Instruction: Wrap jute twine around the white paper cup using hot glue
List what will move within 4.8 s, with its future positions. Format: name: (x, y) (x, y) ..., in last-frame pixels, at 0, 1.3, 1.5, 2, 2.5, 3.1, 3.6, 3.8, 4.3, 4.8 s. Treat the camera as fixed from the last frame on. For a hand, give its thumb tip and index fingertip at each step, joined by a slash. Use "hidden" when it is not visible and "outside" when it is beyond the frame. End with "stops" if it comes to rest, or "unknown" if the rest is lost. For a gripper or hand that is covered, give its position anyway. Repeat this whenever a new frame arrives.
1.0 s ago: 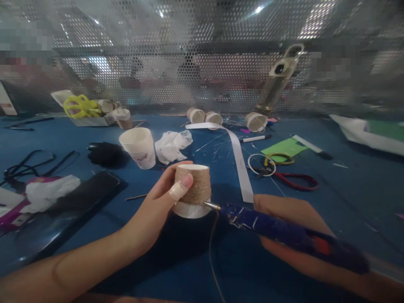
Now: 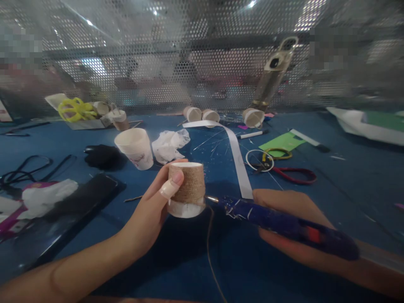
twine-wrapped paper cup: (187, 190) (190, 190) (189, 189) (189, 190) (189, 190) (186, 189) (188, 190) (185, 188) (192, 193) (195, 197)
blue hot glue gun: (285, 225) (285, 231) (285, 229) (286, 231) (283, 228) (241, 201) (225, 199) stops
long jute twine strand: (208, 244) (208, 244) (208, 244) (208, 244) (208, 244) (208, 244) (208, 244) (208, 244) (215, 225) (223, 234)
left hand: (182, 165)/(189, 164) (184, 168)/(191, 165) (184, 168)/(191, 165) (187, 167)/(193, 165) (183, 169)/(193, 166) (182, 163)/(191, 164) (180, 165)/(192, 164) (177, 164)/(189, 161) (184, 172)/(189, 163) (190, 178)/(193, 166)
right hand: (256, 219)/(274, 230) (253, 223)/(275, 232) (253, 221)/(278, 232) (252, 224)/(274, 234) (253, 220)/(275, 231) (235, 209)/(234, 194) (228, 208)/(228, 207) (209, 237)/(218, 229) (215, 226)/(227, 249) (229, 235)/(243, 257)

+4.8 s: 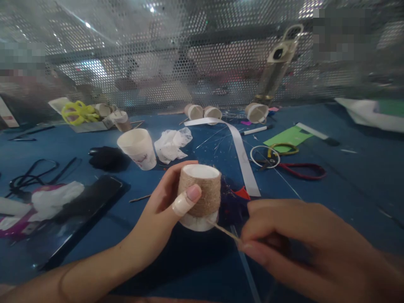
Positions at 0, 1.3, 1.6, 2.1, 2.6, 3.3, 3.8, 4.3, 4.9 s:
twine-wrapped paper cup: (200, 197) (209, 209) (208, 206) (207, 206) (211, 213) (210, 212) (211, 212) (212, 214) (214, 219)
long jute twine strand: (230, 234) (231, 225) (230, 222) (229, 221) (265, 277) (265, 280) (264, 279) (264, 281) (262, 286)
left hand: (194, 178)/(197, 165) (201, 182)/(209, 176) (200, 183)/(207, 175) (201, 181)/(207, 174) (211, 199)/(215, 178) (207, 192)/(216, 179) (206, 193)/(216, 179) (205, 194)/(216, 181) (212, 203)/(223, 184)
right hand: (237, 235)/(252, 257) (231, 220)/(240, 237) (231, 219)/(240, 235) (228, 219)/(242, 235) (227, 229)/(229, 238) (225, 233)/(237, 242) (223, 236)/(229, 238) (221, 239)/(227, 236) (220, 251)/(241, 248)

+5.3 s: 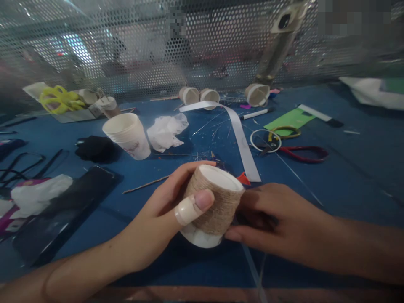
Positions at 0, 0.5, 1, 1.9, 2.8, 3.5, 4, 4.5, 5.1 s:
twine-wrapped paper cup: (212, 206) (213, 204) (212, 204) (213, 205) (219, 209) (224, 215) (220, 211) (214, 205) (211, 201)
long jute twine strand: (263, 268) (265, 266) (264, 267) (263, 262) (260, 262) (259, 263) (258, 263) (260, 259) (264, 258)
left hand: (204, 186)/(221, 167) (200, 184)/(217, 167) (200, 186)/(216, 167) (199, 189)/(214, 166) (221, 217)/(225, 172) (233, 241)/(234, 182) (228, 225)/(229, 176) (208, 202)/(221, 167) (198, 186)/(212, 162)
right hand: (219, 236)/(237, 232) (219, 233)/(228, 227) (219, 234)/(230, 230) (220, 231)/(222, 230) (221, 241)/(224, 239) (221, 241)/(229, 250) (221, 237)/(224, 241) (222, 231)/(219, 231) (222, 221)/(222, 224)

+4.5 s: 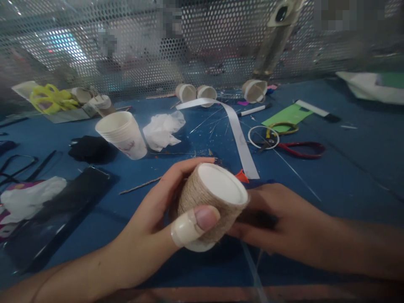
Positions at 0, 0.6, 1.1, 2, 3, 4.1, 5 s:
twine-wrapped paper cup: (211, 205) (208, 201) (207, 201) (208, 205) (213, 214) stops
long jute twine strand: (259, 258) (263, 257) (266, 256) (265, 262) (261, 267) stops
left hand: (205, 202)/(218, 165) (194, 186)/(209, 160) (190, 188)/(200, 158) (190, 187)/(202, 160) (215, 207)/(223, 173) (209, 203)/(222, 175) (219, 207)/(222, 177)
right hand: (221, 230)/(218, 230) (221, 220)/(221, 223) (221, 222)/(223, 224) (225, 228)/(229, 229) (220, 240)/(223, 239) (220, 241)/(223, 242) (218, 242)/(221, 245)

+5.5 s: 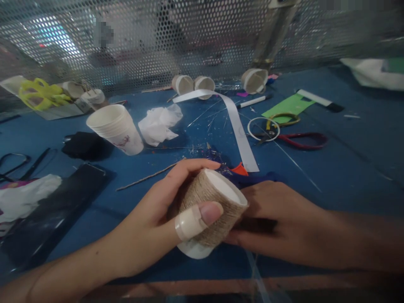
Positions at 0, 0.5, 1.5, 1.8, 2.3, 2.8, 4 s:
twine-wrapped paper cup: (211, 213) (212, 215) (212, 220) (212, 220) (212, 220) (213, 221) (213, 224)
left hand: (216, 202)/(222, 170) (225, 204)/(224, 174) (229, 211)/(228, 183) (233, 207)/(228, 183) (234, 205)/(227, 184) (233, 206)/(228, 185) (234, 208)/(229, 187)
right hand: (217, 237)/(219, 242) (219, 242)/(219, 247) (220, 247)/(220, 253) (220, 246)/(222, 253) (220, 247)/(220, 252) (222, 249)/(222, 256) (220, 253)/(221, 260)

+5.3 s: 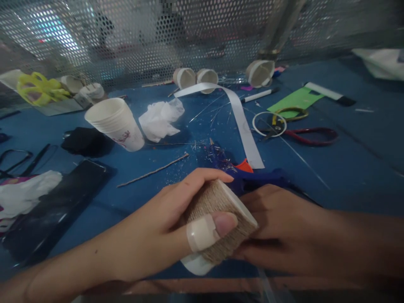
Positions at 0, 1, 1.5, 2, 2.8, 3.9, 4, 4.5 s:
twine-wrapped paper cup: (218, 225) (216, 222) (218, 224) (217, 218) (218, 216) stops
left hand: (240, 212)/(234, 186) (242, 198)/(231, 181) (256, 220)/(230, 180) (254, 233)/(229, 178) (252, 239)/(231, 180) (235, 244)/(237, 183) stops
right hand: (223, 253)/(225, 259) (225, 242)/(227, 254) (225, 243)/(227, 252) (225, 238)/(232, 243) (226, 236)/(236, 244) (230, 236)/(237, 247) (229, 236)/(237, 246) (229, 234)/(235, 244)

